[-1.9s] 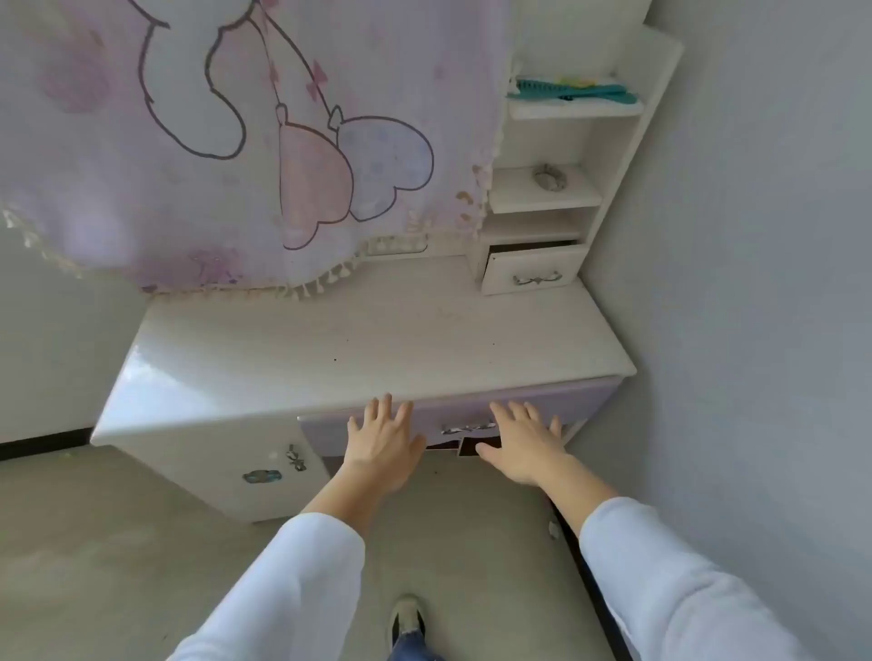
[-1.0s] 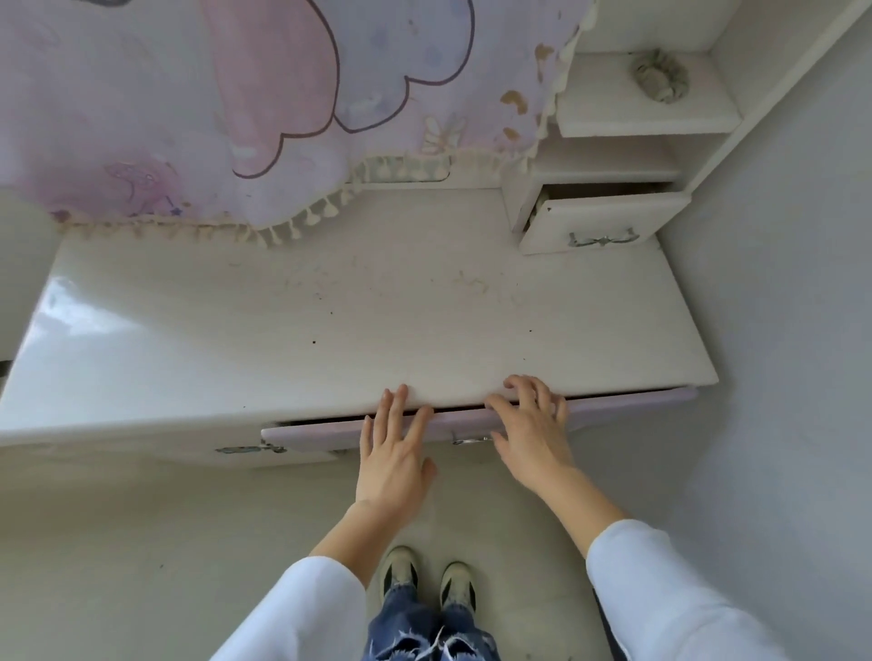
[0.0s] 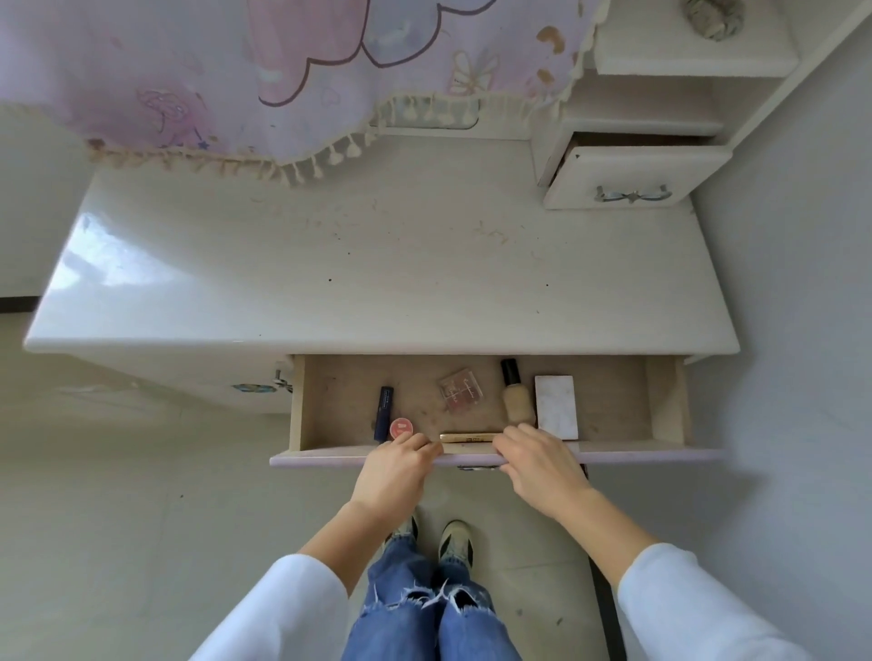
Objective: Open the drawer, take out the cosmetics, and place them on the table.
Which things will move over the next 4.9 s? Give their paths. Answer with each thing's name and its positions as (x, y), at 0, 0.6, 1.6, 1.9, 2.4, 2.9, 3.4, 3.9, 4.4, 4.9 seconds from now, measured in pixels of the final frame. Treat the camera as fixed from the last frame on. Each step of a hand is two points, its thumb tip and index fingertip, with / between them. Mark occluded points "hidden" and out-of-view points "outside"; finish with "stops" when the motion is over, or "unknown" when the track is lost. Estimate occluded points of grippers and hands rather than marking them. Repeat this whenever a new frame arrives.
navy lipstick tube: (384, 413) (384, 413) (382, 379) (380, 384) (349, 364) (345, 253) (336, 252) (333, 261) (331, 277) (331, 277)
small round coral blush pot: (401, 428) hidden (402, 427) (402, 423) (387, 393) (385, 286) (374, 281) stops
clear square eyeshadow palette: (459, 390) (459, 390) (446, 404) (447, 411) (448, 379) (425, 269) (425, 283) stops
slim gold cosmetic tube: (467, 438) (467, 438) (466, 435) (473, 437) (472, 394) (451, 267) (461, 271) (485, 276) stops
left hand: (414, 522)/(434, 484) (403, 412)/(399, 399) (413, 428)/(395, 418) (414, 425)/(393, 415) (399, 398)/(378, 389) (384, 271)/(372, 280) (368, 264)/(358, 267) (343, 271)/(331, 237) (400, 307)/(384, 284) (520, 393)/(505, 399)
right hand: (516, 500)/(509, 475) (469, 403)/(465, 385) (457, 440)/(458, 433) (459, 444)/(460, 437) (448, 411)/(454, 404) (419, 277)/(433, 276) (427, 278)/(456, 274) (482, 281)/(484, 278) (502, 295)/(521, 278) (540, 399)/(570, 396)

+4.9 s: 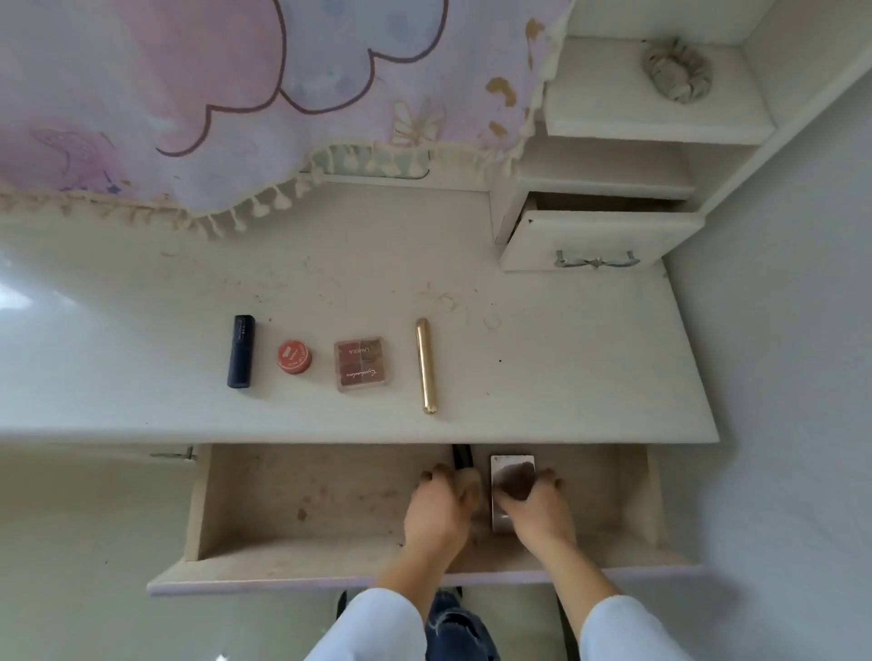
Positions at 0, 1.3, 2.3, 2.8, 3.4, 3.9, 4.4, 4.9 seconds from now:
wide wooden drawer with lilac front: (409, 562) (409, 562) (409, 562) (409, 562) (441, 559) (442, 549) (443, 487) (445, 454)
foundation bottle with black cap: (466, 480) (508, 359) (504, 339) stops
silver rectangular powder compact: (512, 488) (602, 371) (588, 362) stops
left hand: (470, 482)/(455, 485) (531, 370)/(507, 373) (516, 355)/(489, 307) (466, 523)/(451, 481) (417, 577)/(424, 548) (410, 601)/(414, 571) (405, 521)/(393, 433) (399, 484)/(402, 433)
right hand: (494, 486)/(531, 480) (580, 372)/(598, 371) (578, 355)/(609, 360) (519, 498)/(534, 481) (504, 570)/(490, 548) (503, 563)/(494, 542) (513, 530)/(512, 437) (522, 481)/(507, 449)

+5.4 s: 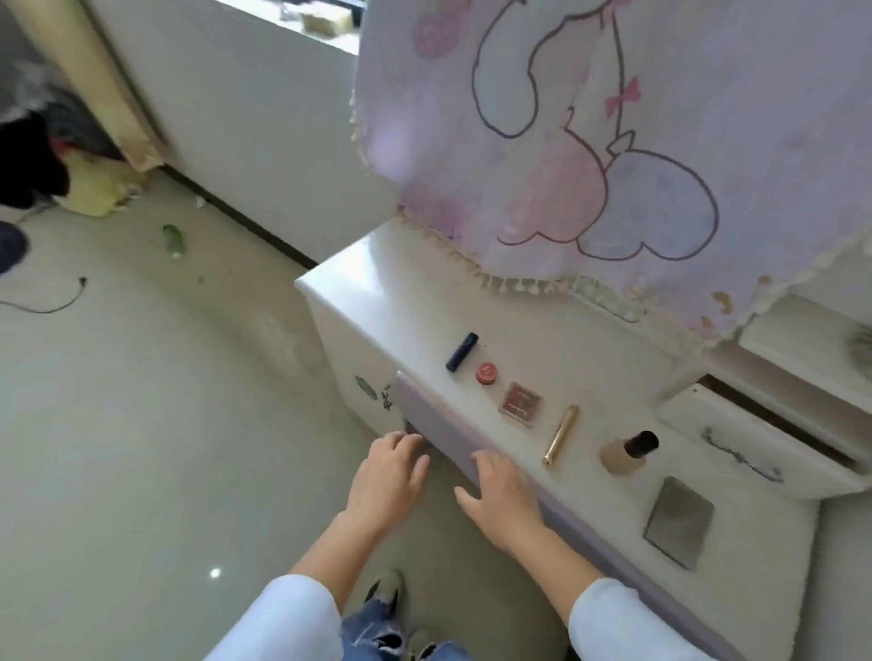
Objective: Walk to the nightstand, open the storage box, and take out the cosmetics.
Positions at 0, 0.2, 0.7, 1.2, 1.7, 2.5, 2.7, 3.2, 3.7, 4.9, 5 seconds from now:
left hand: (426, 451)/(420, 429) (275, 469)/(263, 441) outside unknown
right hand: (458, 481)/(471, 454) (340, 476)/(356, 444) outside unknown

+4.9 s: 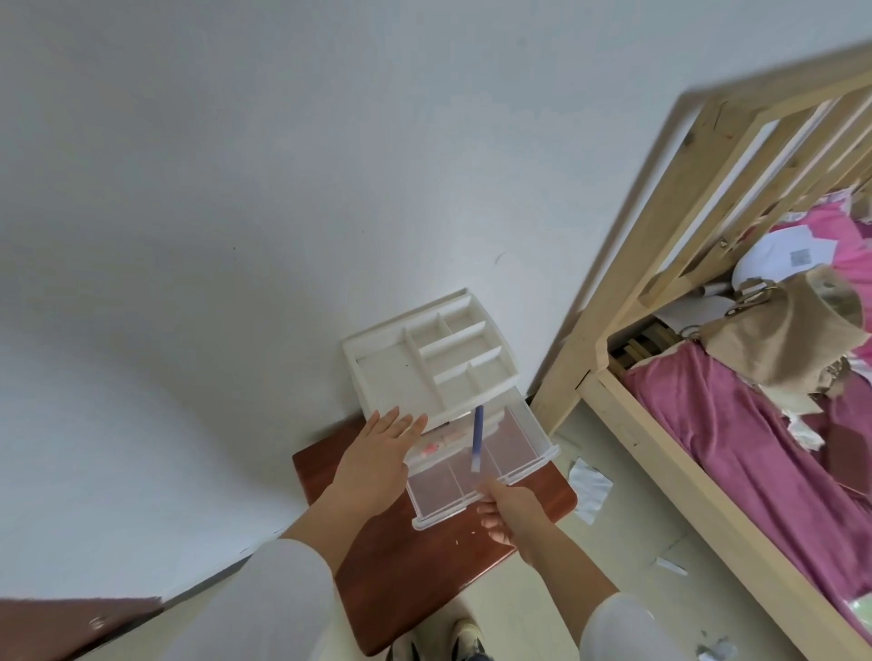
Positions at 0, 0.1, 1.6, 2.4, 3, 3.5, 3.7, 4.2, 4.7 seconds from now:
clear plastic organizer drawer: (477, 461) (478, 460) (480, 461) (480, 461) (480, 461) (478, 463) (476, 446) (458, 444) (458, 444)
slim blue cosmetic pen: (477, 439) (477, 439) (490, 417) (494, 421) (439, 473) (513, 449) (514, 425) (512, 405) (674, 651)
pink cosmetic tube: (439, 446) (439, 446) (439, 446) (439, 446) (447, 473) (517, 461) (522, 438) (518, 425) hidden
slim silver cosmetic pen: hidden hidden (468, 449) (470, 445) (405, 460) (459, 475) (456, 456) (443, 422) (589, 543)
dark red lip gloss with silver cap: hidden hidden (475, 462) (475, 455) (413, 473) (470, 485) (467, 467) (451, 433) (596, 556)
left hand: (403, 445)/(426, 399) (401, 447)/(427, 400) (447, 466)/(443, 452) (448, 463)/(442, 450) (401, 480)/(396, 490) (462, 497)/(462, 509) (456, 480)/(450, 494) (440, 446)/(437, 459) (578, 569)/(574, 576)
right hand: (474, 484)/(483, 501) (474, 486)/(484, 503) (496, 429)/(507, 430) (496, 432)/(510, 434) (451, 477)/(462, 475) (500, 459)/(486, 425) (503, 441)/(491, 429) (502, 415)/(495, 390) (649, 634)/(632, 638)

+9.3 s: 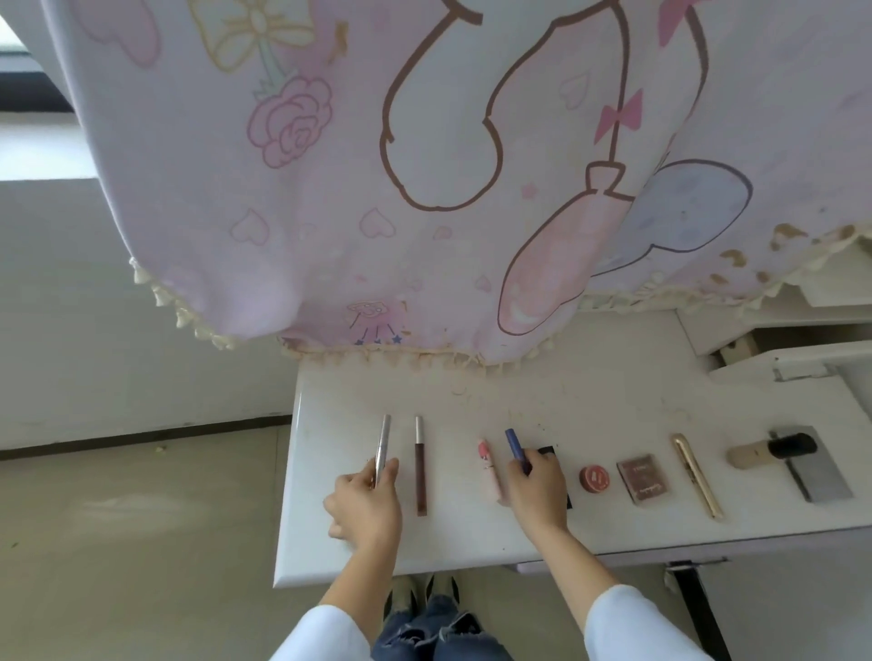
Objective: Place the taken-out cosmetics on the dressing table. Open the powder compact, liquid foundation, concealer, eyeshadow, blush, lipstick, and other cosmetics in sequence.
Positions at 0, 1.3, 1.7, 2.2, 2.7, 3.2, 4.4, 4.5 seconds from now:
silver rectangular powder compact: (815, 467) (815, 467) (815, 467) (806, 454) outside outside outside outside
slim silver cosmetic pen: (381, 451) (356, 462) stops
left hand: (384, 458)/(378, 462) (611, 475)/(595, 454) (773, 497)/(762, 481) (803, 502)/(785, 481) (857, 450)/(850, 458) outside/(865, 432) (813, 437)/(822, 431) (817, 440)/(855, 445)
right hand: (518, 460)/(512, 475) (674, 498)/(687, 494) (809, 492)/(812, 485) (802, 471)/(823, 451) outside outside outside outside

